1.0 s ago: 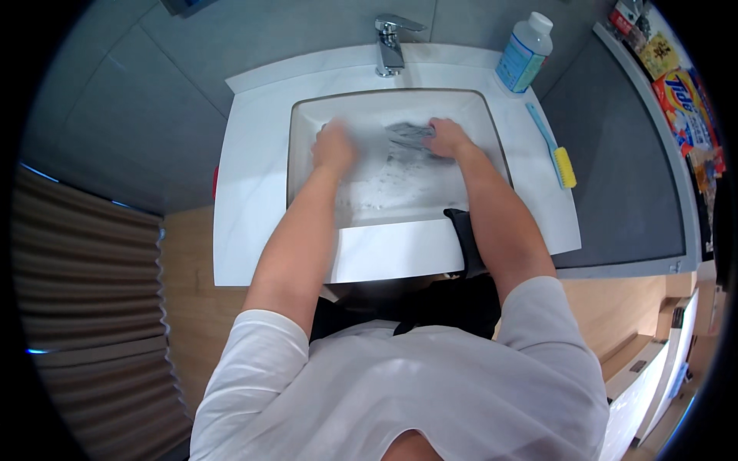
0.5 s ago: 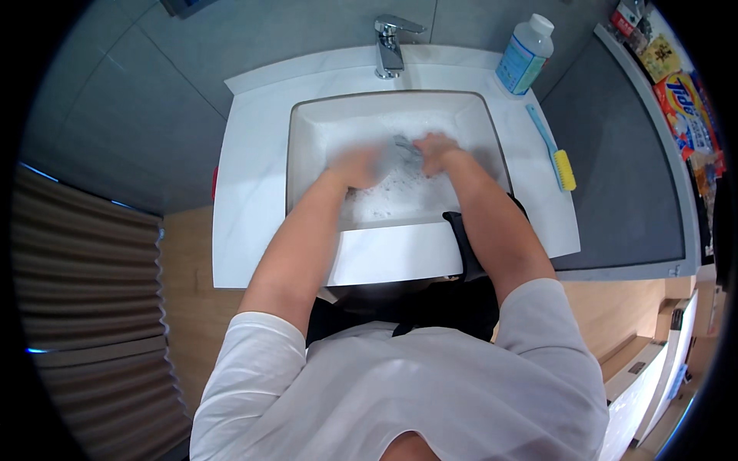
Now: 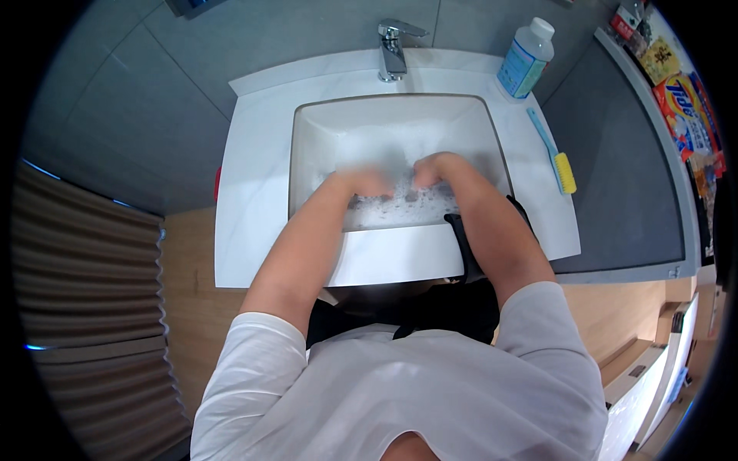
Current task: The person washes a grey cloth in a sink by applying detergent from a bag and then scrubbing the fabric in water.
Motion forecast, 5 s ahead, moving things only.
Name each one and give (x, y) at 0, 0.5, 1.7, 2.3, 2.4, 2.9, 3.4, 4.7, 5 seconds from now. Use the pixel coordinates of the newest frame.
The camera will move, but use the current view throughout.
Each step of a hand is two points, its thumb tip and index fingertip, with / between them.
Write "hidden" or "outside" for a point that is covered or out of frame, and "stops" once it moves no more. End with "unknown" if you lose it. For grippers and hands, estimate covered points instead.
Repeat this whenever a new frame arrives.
grey cloth: (397, 176) (397, 156) (396, 140) (397, 156) (395, 157) (396, 167) (399, 151) (397, 167) (395, 167)
left hand: (389, 193)/(383, 187) (368, 170)/(366, 161) (372, 159)/(378, 137) (368, 188)/(378, 155) (370, 189)/(379, 161) (385, 169)/(373, 170) (354, 145)/(354, 139) (374, 156)/(374, 150) (373, 156)/(366, 149)
right hand: (421, 191)/(423, 181) (419, 164)/(421, 151) (416, 148)/(411, 137) (424, 177)/(406, 147) (424, 177)/(406, 151) (417, 173)/(416, 168) (444, 141)/(440, 138) (416, 153)/(411, 146) (410, 155)/(412, 135)

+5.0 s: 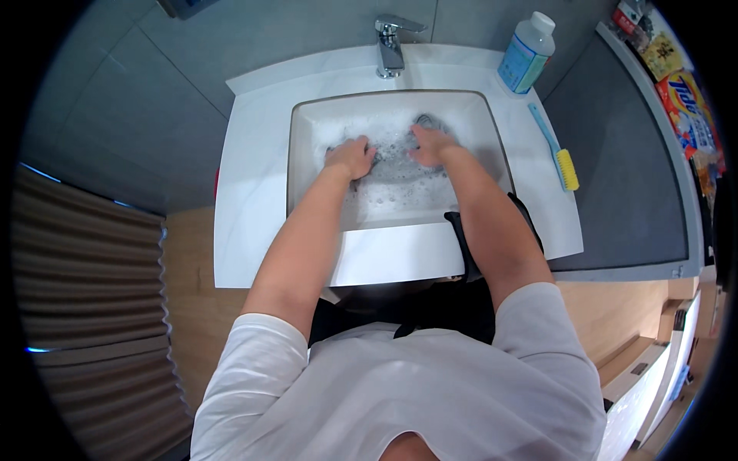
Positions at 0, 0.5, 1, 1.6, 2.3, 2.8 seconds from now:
left hand: (372, 153)/(365, 146) (374, 158)/(363, 161) (372, 176)/(370, 159) (389, 169)/(386, 168) (373, 177)/(369, 151) (378, 181)/(372, 147)
right hand: (409, 151)/(412, 132) (417, 148)/(423, 151) (418, 169)/(414, 150) (403, 162)/(403, 138) (415, 170)/(420, 141) (413, 171)/(413, 135)

